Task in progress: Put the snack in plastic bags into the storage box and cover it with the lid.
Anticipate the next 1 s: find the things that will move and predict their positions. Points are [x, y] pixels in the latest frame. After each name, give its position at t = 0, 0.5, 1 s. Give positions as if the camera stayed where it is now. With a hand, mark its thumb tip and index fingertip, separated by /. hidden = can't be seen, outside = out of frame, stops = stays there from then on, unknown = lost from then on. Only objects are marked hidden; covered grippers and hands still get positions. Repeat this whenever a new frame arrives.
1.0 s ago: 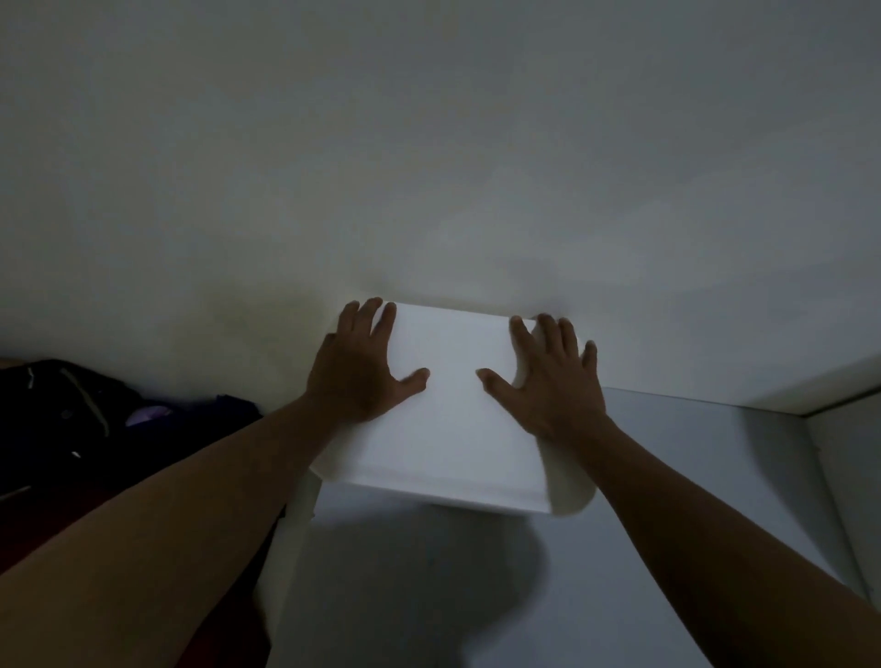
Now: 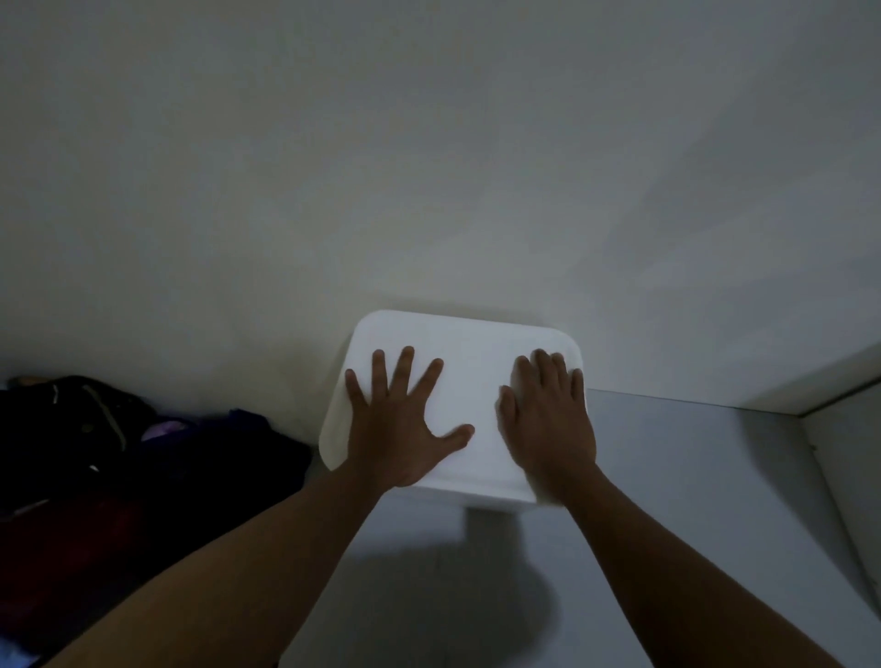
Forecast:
left hand: [469, 423]/[433, 354] [462, 420]/[431, 361] [449, 457]/[424, 400]
right hand: [509, 388]/[526, 359] [502, 430]/[523, 393] [498, 445]/[516, 411]

